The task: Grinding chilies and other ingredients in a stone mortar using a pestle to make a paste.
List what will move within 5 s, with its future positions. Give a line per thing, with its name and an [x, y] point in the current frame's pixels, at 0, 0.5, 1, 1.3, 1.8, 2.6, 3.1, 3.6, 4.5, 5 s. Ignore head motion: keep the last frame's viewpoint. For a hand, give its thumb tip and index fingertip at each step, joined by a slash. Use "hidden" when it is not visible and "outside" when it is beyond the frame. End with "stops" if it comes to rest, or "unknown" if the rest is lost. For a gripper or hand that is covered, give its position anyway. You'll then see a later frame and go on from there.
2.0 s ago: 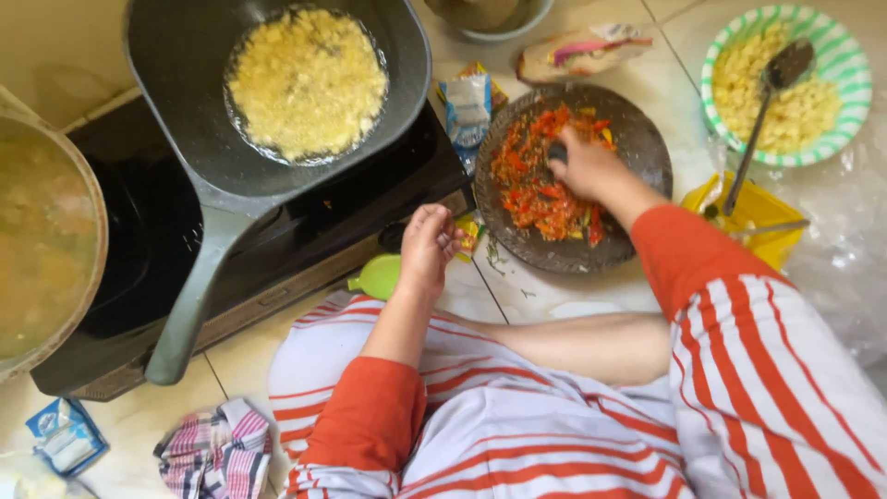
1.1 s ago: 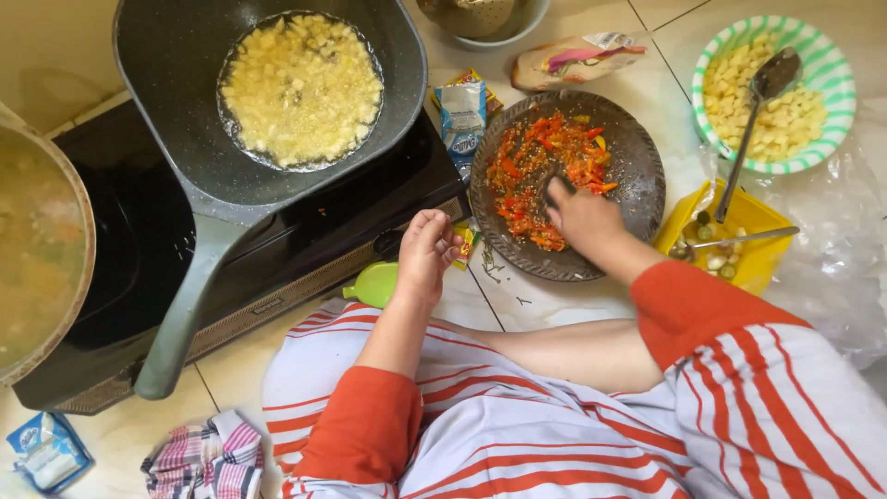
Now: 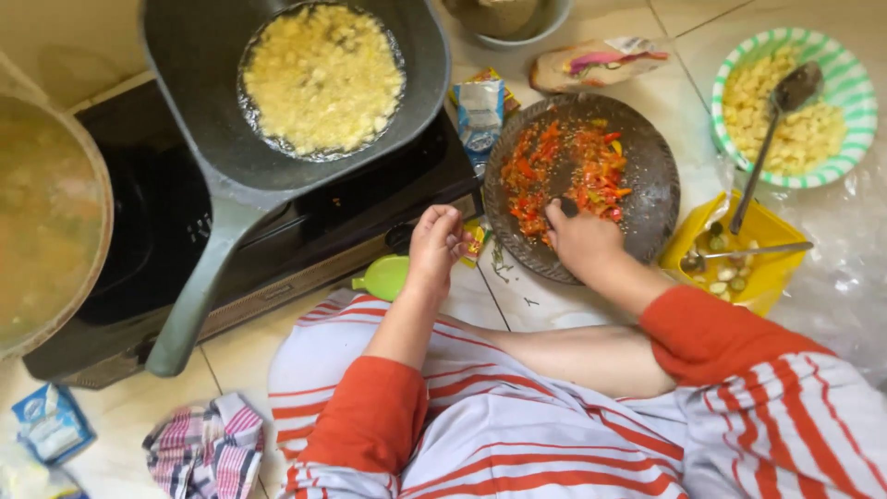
dark stone pestle: [564, 209] [649, 164] [632, 134] [563, 186] [559, 205] [575, 146] [578, 155] [606, 136] [588, 153] [559, 163]
small green and yellow chili piece: hidden [471, 229] [476, 233] [480, 234] [480, 237] [484, 237] stops
left hand: [453, 213]/[455, 216] [460, 212]/[465, 238] [470, 230]/[475, 224] [474, 230]/[479, 225] stops
right hand: [553, 228]/[561, 206] [639, 162]/[650, 152] [627, 136]/[635, 125] [561, 197]/[564, 176] [562, 218]/[564, 197] [571, 153]/[583, 140] [566, 165]/[580, 152] [598, 137]/[610, 125] [576, 161]/[586, 148] [551, 176]/[562, 159]

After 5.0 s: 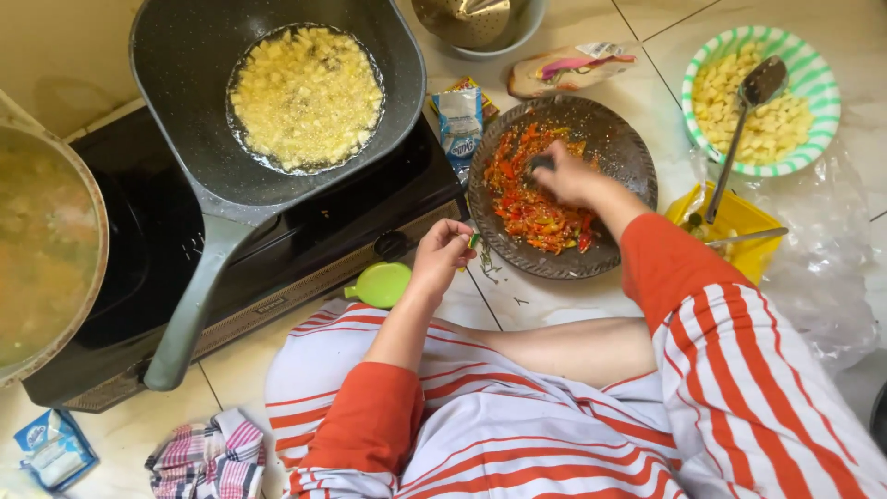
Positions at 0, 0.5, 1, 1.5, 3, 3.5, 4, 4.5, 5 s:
dark stone pestle: [541, 166] [518, 190] [535, 184] [559, 247] [590, 246] [570, 155] [555, 182] [557, 194] [573, 158]
left hand: [464, 240]/[469, 234] [463, 238]/[467, 233] [462, 236]/[466, 232] [460, 235]/[464, 230] [462, 237]/[466, 232] [461, 237]/[465, 232] [461, 241]/[465, 237] [473, 258]/[474, 252] [482, 285]/[477, 270]
right hand: [533, 179]/[543, 162] [518, 197]/[526, 180] [537, 202]/[542, 182] [575, 260]/[556, 244] [618, 251]/[581, 244] [562, 169]/[571, 147] [554, 195]/[567, 173] [554, 214]/[564, 193] [570, 165]/[586, 154]

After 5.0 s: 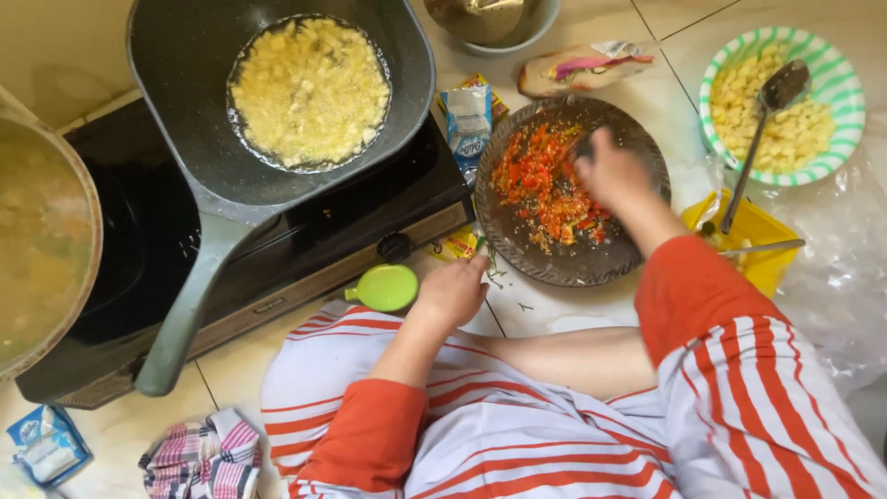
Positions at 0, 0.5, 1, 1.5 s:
dark stone pestle: [583, 150] [557, 184] [530, 178] [551, 168]
right hand: [580, 157]/[597, 146] [559, 198]/[567, 178] [528, 194]/[540, 177] [551, 184]/[562, 164]

